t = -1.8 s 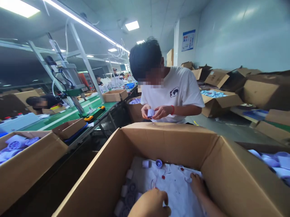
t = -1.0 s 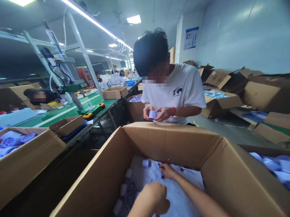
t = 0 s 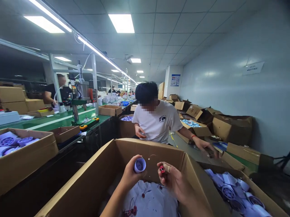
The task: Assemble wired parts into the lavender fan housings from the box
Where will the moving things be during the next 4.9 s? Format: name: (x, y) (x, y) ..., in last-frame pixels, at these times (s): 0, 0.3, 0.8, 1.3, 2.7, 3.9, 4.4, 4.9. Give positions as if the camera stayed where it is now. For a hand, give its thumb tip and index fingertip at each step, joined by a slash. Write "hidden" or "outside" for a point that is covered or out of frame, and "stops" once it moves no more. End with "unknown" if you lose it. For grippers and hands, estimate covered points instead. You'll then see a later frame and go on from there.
lavender fan housing: (140, 165) (140, 169) (149, 168) (151, 168) (158, 172) (155, 170) (160, 173) (168, 178)
small red wired part: (162, 169) (158, 180) (156, 178) (155, 180) (158, 178) (154, 178) hidden hidden
left hand: (144, 173)/(141, 159) (145, 173)/(139, 162) (146, 178)/(145, 163) (147, 177)/(147, 163) (153, 178)/(152, 169) (154, 179)/(155, 169) (155, 182)/(158, 173) (156, 185)/(160, 178)
right hand: (164, 166)/(158, 166) (160, 178)/(154, 178) (158, 180)/(153, 177) (154, 182)/(154, 182) (162, 177)/(156, 177) (158, 183)/(152, 177) (159, 181)/(155, 182) (162, 179)/(154, 185)

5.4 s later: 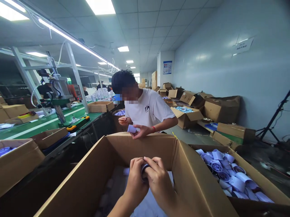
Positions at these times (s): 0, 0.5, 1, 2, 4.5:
lavender fan housing: (145, 172) (139, 165) (144, 168) (142, 175) hidden
left hand: (144, 174)/(148, 165) (145, 171)/(139, 158) (144, 170)/(140, 157) (140, 178)/(142, 164) (144, 177)/(140, 173)
right hand: (149, 167)/(142, 173) (146, 177)/(142, 158) (145, 175)/(142, 161) (151, 186)/(137, 171) (125, 165)/(125, 167)

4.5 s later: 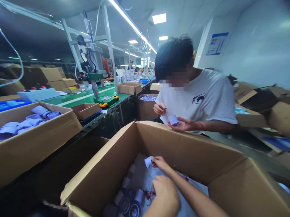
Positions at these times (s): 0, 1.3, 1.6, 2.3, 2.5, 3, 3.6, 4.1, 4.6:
lavender fan housing: (149, 162) (171, 165) (175, 174) (174, 172) (174, 171) (182, 178) (182, 177) (193, 188) (190, 187)
small red wired part: hidden (255, 204) outside (238, 211) (235, 212) (237, 216) (227, 211) (199, 192) (193, 189)
left hand: (178, 188)/(172, 179) (179, 177)/(175, 159) (183, 183)/(177, 163) unknown
right hand: (149, 156)/(149, 158) (267, 209)/(240, 194) outside/(249, 212) outside/(218, 196) outside/(218, 198) outside/(221, 202) outside/(212, 199) (206, 199)/(198, 192) (203, 201)/(195, 185)

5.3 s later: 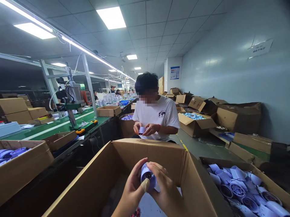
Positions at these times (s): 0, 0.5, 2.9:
lavender fan housing: (148, 176) (149, 176) (149, 182)
left hand: (146, 180)/(146, 160) (151, 177)/(146, 165) (150, 185)/(142, 179)
right hand: (147, 183)/(147, 167) (151, 179)/(147, 168) (149, 187)/(146, 175)

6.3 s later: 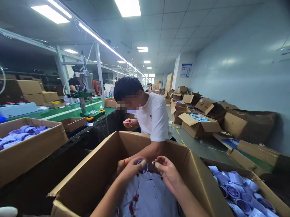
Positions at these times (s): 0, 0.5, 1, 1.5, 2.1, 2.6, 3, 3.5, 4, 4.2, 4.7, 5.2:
lavender fan housing: (142, 166) (149, 178) (146, 173) (149, 172) (152, 176) (144, 160) (146, 162) (150, 166) (152, 172) (153, 174) (151, 175) (149, 173)
small red wired part: (154, 163) (153, 168) (150, 166) (151, 162) (157, 164) (166, 165) (159, 170) (159, 169) (153, 172) hidden hidden hidden
left hand: (150, 166)/(149, 164) (155, 171)/(156, 173) (151, 169)/(152, 168) (153, 165)/(154, 166) (152, 163)/(155, 170) (150, 166)/(144, 154) (152, 167)/(146, 155) (153, 171)/(151, 160) (154, 180)/(156, 166) (154, 182)/(157, 168) (151, 183)/(157, 170) (153, 184)/(153, 169)
right hand: (155, 166)/(158, 160) (152, 166)/(155, 166) (156, 169)/(155, 166) (171, 152)/(167, 157) (160, 163)/(156, 162) (163, 167)/(161, 162) (157, 172)/(153, 167) (159, 173)/(154, 166) (159, 172)/(152, 170) (159, 172)/(151, 173) (156, 171)/(149, 173) (155, 173)/(146, 174)

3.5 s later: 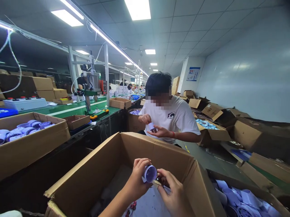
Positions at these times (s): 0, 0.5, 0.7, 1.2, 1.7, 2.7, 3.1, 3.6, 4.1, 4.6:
lavender fan housing: (150, 174) (152, 181) (153, 184) (151, 184) (149, 182) (156, 176) (162, 191) (164, 194) hidden hidden
small red wired part: (160, 179) (154, 182) hidden hidden hidden hidden hidden hidden hidden hidden
left hand: (154, 180)/(152, 167) (154, 190)/(157, 175) (154, 193)/(158, 177) (150, 193)/(158, 179) (153, 195)/(154, 178) (155, 188)/(152, 165) (162, 203)/(165, 180) (164, 216)/(164, 181) (151, 182)/(151, 178) (128, 167)/(134, 166)
right hand: (160, 183)/(154, 175) (160, 182)/(153, 178) (160, 182)/(151, 183) (156, 181)/(148, 182) (156, 182)/(146, 182) (167, 182)/(160, 179) (167, 194)/(164, 179) (167, 201)/(166, 180) unknown

